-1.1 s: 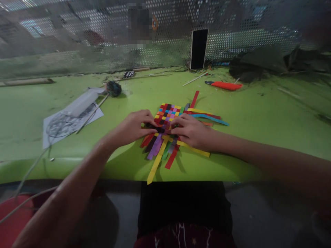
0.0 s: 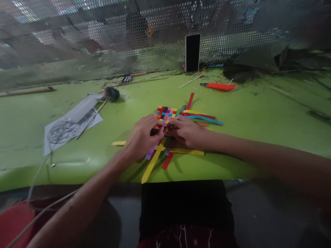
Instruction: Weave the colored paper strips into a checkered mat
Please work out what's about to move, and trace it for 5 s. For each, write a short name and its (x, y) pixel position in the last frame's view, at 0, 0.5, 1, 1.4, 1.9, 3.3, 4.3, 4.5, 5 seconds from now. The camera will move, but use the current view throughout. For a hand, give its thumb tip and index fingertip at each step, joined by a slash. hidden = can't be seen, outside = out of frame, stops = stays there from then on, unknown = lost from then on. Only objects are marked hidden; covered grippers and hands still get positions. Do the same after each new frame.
multicolored woven paper mat: (167, 121) (167, 121) (164, 123) (162, 124) (159, 125) (154, 124) (154, 124) (154, 123) (158, 123)
black paper strip: (155, 131) (151, 130) (134, 127) (144, 120) stops
left hand: (162, 126)/(164, 129) (164, 128)/(167, 128) (128, 130)/(131, 120) (137, 149)/(140, 140) (132, 151)/(138, 143) (134, 152)/(141, 148) (135, 156)/(142, 153) (134, 158)/(141, 155) (141, 145)/(147, 143)
right hand: (171, 137)/(164, 135) (171, 138)/(163, 136) (173, 135)/(165, 135) (172, 134)/(163, 135) (187, 152)/(176, 149) (160, 151)/(157, 145) (158, 149)/(153, 136) (160, 149)/(155, 137) (161, 146)/(153, 140)

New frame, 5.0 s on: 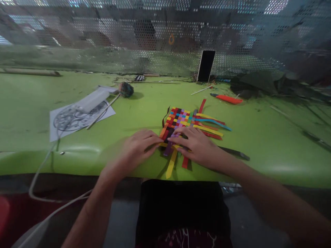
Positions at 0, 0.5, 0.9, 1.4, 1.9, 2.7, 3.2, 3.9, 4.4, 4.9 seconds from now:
yellow paper strip: (176, 146) (178, 146) (180, 146) (182, 147) stops
left hand: (159, 143)/(164, 142) (157, 148)/(161, 143) (160, 148)/(163, 137) (156, 142)/(164, 129) (159, 143)/(167, 123) (161, 145)/(169, 138) (159, 137)/(163, 131) (156, 138)/(161, 139) (155, 139)/(158, 139) (151, 143)/(157, 141)
right hand: (177, 146)/(169, 140) (176, 150)/(165, 143) (179, 149)/(166, 146) (179, 149)/(166, 148) (179, 148)/(167, 148) (177, 150)/(166, 147) (175, 150)/(168, 144) (174, 150)/(165, 144) stops

